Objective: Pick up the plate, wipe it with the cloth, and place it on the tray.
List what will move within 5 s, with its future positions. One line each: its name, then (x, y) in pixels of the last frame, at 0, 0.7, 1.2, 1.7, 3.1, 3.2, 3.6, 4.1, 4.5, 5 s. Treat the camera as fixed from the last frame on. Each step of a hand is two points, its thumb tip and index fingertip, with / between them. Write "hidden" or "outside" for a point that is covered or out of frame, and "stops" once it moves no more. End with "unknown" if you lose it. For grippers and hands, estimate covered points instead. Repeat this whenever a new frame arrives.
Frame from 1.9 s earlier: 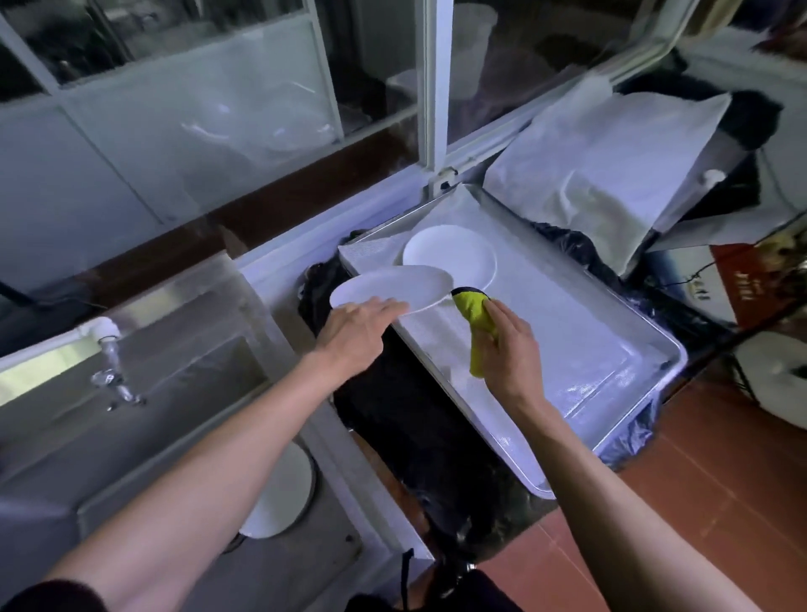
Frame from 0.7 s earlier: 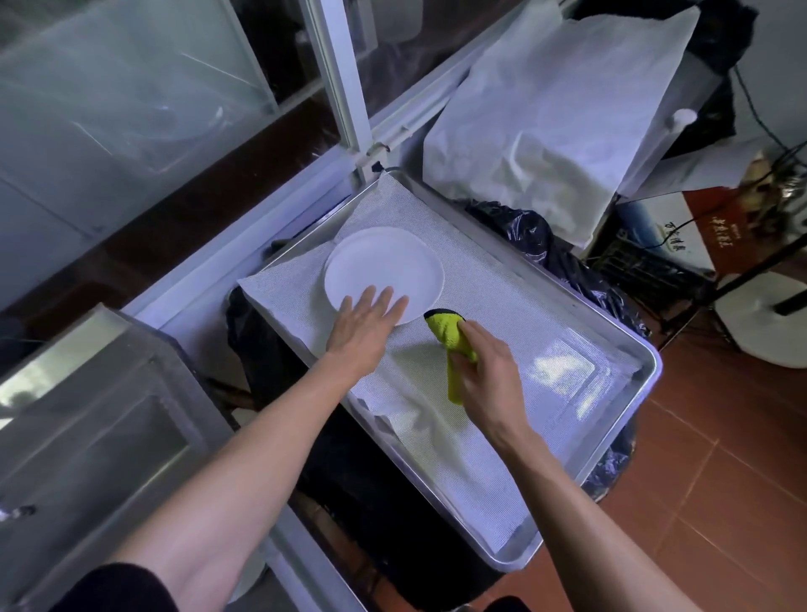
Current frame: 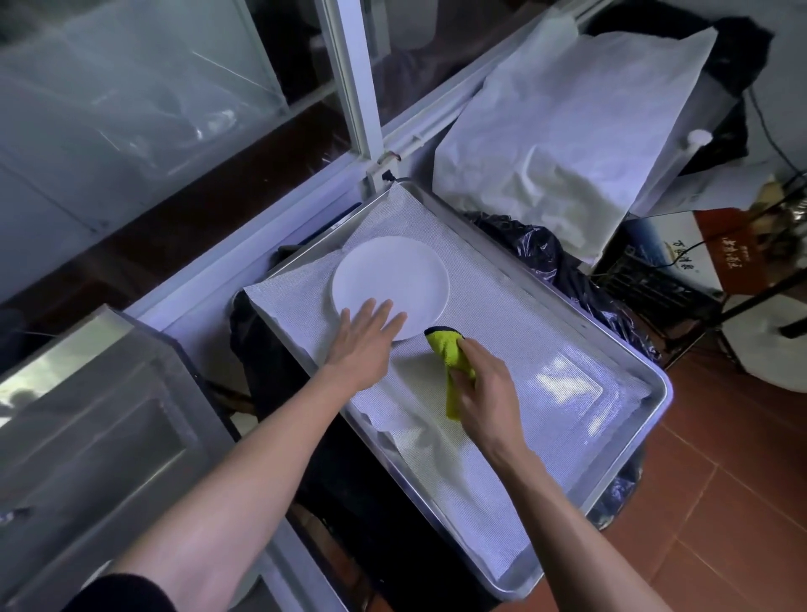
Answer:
yellow cloth with black trim: (449, 358) (325, 401) (121, 559) outside (180, 577) (182, 577) (181, 584) (194, 586) (185, 600) outside
white round plate: (234, 568) (234, 568) (234, 568) (234, 568) (219, 557) (218, 557) (218, 558) (216, 572) (190, 595) outside
left hand: (378, 346)/(398, 309) (293, 416)/(304, 385) (108, 594)/(123, 558) outside (206, 591)/(194, 607) (207, 593)/(193, 609) (204, 599)/outside outside outside outside
right hand: (459, 371)/(451, 357) (336, 402)/(315, 383) (141, 565)/(124, 538) outside (190, 575)/(174, 560) (191, 575)/(178, 559) (190, 583)/(175, 569) (206, 586)/(193, 565) (194, 601)/(185, 578) outside

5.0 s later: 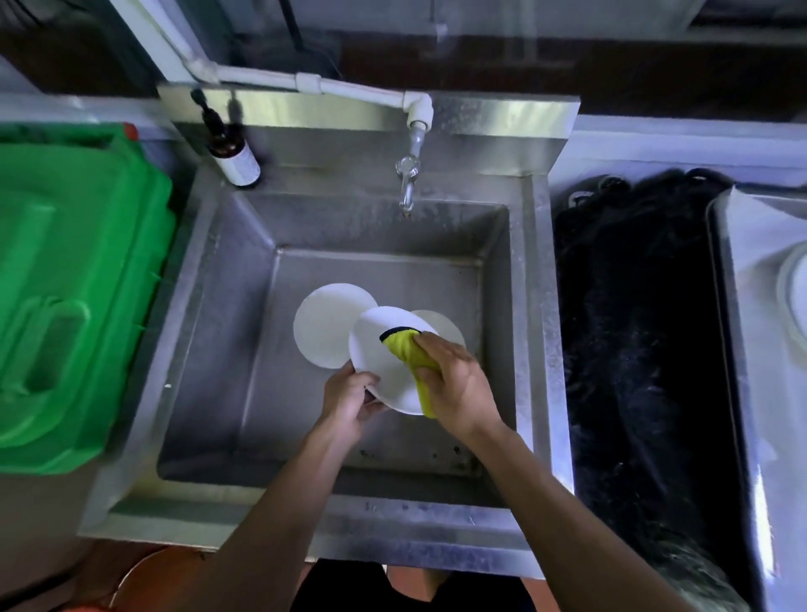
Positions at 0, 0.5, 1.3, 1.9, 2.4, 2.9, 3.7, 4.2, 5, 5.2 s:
yellow cloth with black trim: (411, 355) (393, 328) (380, 290) (432, 235) (465, 294) (402, 330) (467, 300) (391, 318) (448, 270) (465, 299)
white round plate: (390, 360) (427, 315) (438, 303) (412, 304) (411, 297) (408, 284) (401, 307) (431, 321) (406, 313) (410, 306)
left hand: (377, 384)/(381, 360) (386, 370)/(392, 320) (376, 357)/(388, 316) (380, 371)/(384, 310) (394, 378)/(390, 313) (381, 386)/(384, 319) (373, 400)/(377, 336) (384, 392)/(393, 351) (384, 387)/(389, 331) (395, 382)/(395, 324)
right hand: (427, 373)/(415, 340) (405, 346)/(392, 309) (392, 329)/(371, 273) (436, 252)/(439, 196) (457, 322)/(466, 267) (392, 368)/(395, 304) (461, 323)/(467, 270) (408, 348)/(383, 295) (447, 292)/(451, 241) (460, 319)/(470, 270)

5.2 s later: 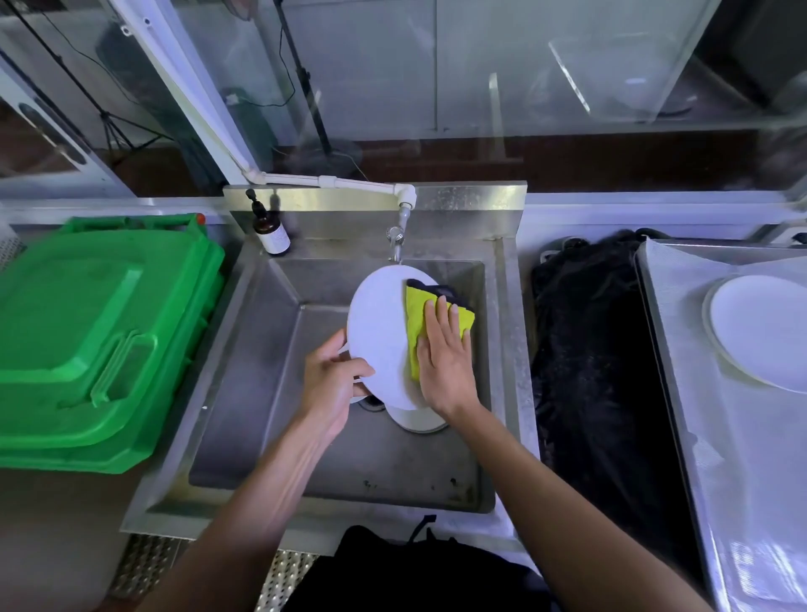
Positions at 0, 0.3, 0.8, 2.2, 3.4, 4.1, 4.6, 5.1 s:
yellow cloth with black trim: (431, 322) (407, 335) (423, 344) (448, 340) (453, 325) (448, 343) (430, 337) (409, 329)
white round plate: (398, 337) (407, 320) (393, 315) (394, 363) (402, 327) (398, 317) (385, 326) (394, 319)
left hand: (373, 374)/(375, 336) (378, 365)/(382, 328) (365, 364)/(366, 329) (345, 372)/(378, 343) (367, 302)/(396, 344) (374, 312)/(375, 309) (374, 329)/(381, 319) (383, 327)/(396, 318)
right hand: (427, 336)/(434, 301) (398, 353)/(408, 315) (406, 362)/(432, 330) (442, 344)/(455, 312) (475, 346)/(471, 309) (471, 352)/(466, 320) (428, 347)/(444, 308) (418, 349)/(424, 318)

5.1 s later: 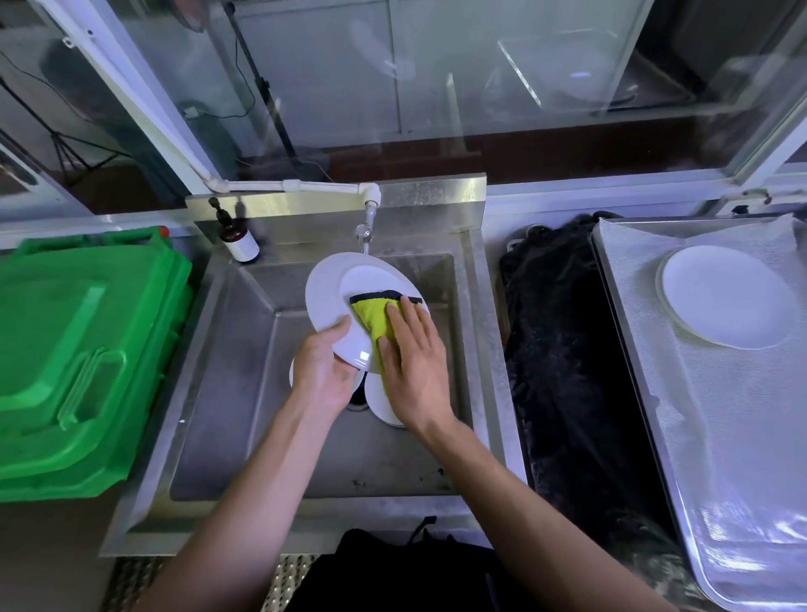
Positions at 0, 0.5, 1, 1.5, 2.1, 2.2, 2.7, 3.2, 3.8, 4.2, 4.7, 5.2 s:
yellow cloth with black trim: (380, 319) (387, 320) (416, 293) (418, 278) (360, 302) (354, 304) (392, 283) (411, 284) (382, 300) (381, 295) (390, 275) (383, 278)
white round plate: (363, 310) (360, 307) (370, 311) (386, 335) (396, 358) (394, 355) (387, 347) (381, 311) (362, 292) (351, 289) (339, 291) (332, 316)
left hand: (353, 319)/(366, 309) (354, 323)/(365, 314) (352, 330)/(360, 307) (369, 361)/(374, 340) (379, 362)/(380, 349) (375, 360)/(374, 350) (372, 359)/(372, 347) (372, 336)/(377, 322) (355, 308)/(362, 291) (339, 310)/(353, 292) (316, 308)/(332, 290) (304, 332)/(324, 313)
right hand: (389, 337)/(394, 307) (391, 342)/(405, 308) (425, 304)/(438, 279) (431, 281)/(433, 259) (367, 320)/(355, 289) (366, 326)/(351, 294) (405, 289)/(407, 260) (411, 303)/(431, 271) (373, 328)/(390, 291) (374, 318)/(398, 289) (388, 289)/(414, 263) (384, 289)/(401, 263)

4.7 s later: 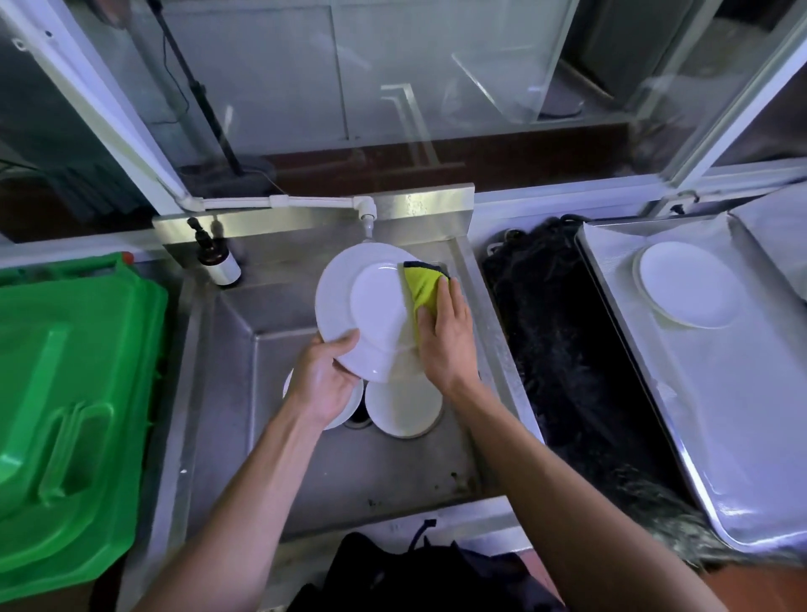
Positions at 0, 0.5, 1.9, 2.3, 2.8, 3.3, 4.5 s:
yellow cloth with black trim: (424, 291) (419, 295) (555, 325) (698, 326) (796, 359) (775, 362) (766, 340)
white round plate: (378, 312) (382, 338) (463, 302) (586, 275) (685, 297) (689, 301) (676, 283)
left hand: (359, 333)/(367, 311) (349, 358)/(363, 336) (453, 325)/(496, 310) (566, 299)/(622, 287) (682, 319)/(724, 311) (683, 323)/(723, 314) (678, 314)/(672, 318)
right hand: (426, 306)/(445, 278) (424, 306)/(433, 279) (566, 340)/(572, 307) (706, 342)/(713, 312) (804, 372)/(803, 348) (783, 376)/(787, 354) (767, 353)/(771, 331)

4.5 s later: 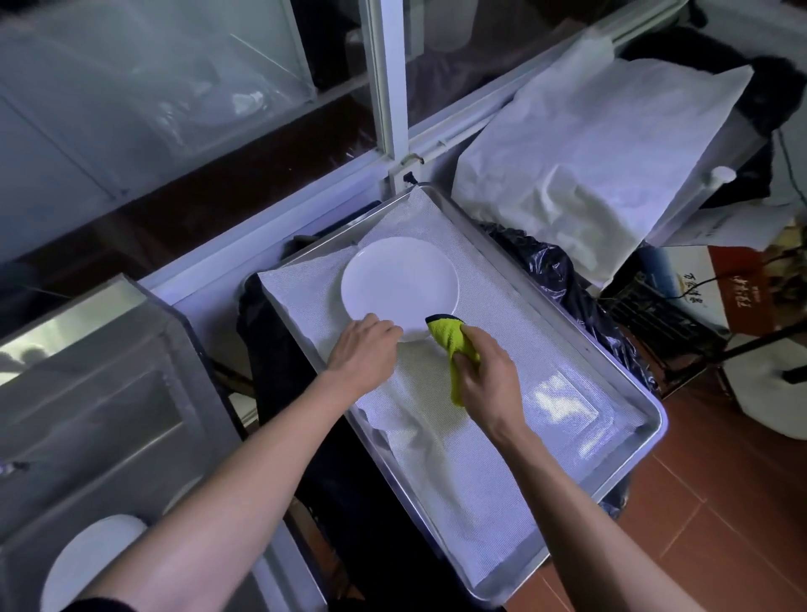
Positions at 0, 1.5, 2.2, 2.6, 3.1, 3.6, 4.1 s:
yellow cloth with black trim: (453, 346) (51, 585) (148, 548) (175, 535) (188, 540) (190, 554) (180, 565)
white round plate: (184, 496) (184, 496) (184, 496) (191, 535) (191, 538) (183, 553) (162, 566)
left hand: (384, 340)/(388, 341) outside (166, 587)/(167, 583) (186, 560)/(181, 573) (186, 569)/(174, 581) (192, 587)/(182, 595) (164, 592)/(161, 571)
right hand: (460, 359)/(452, 335) (63, 586)/(51, 558) (152, 549)/(148, 525) (180, 536)/(176, 515) (193, 541)/(189, 520) (192, 555)/(192, 530) (181, 567)/(180, 542)

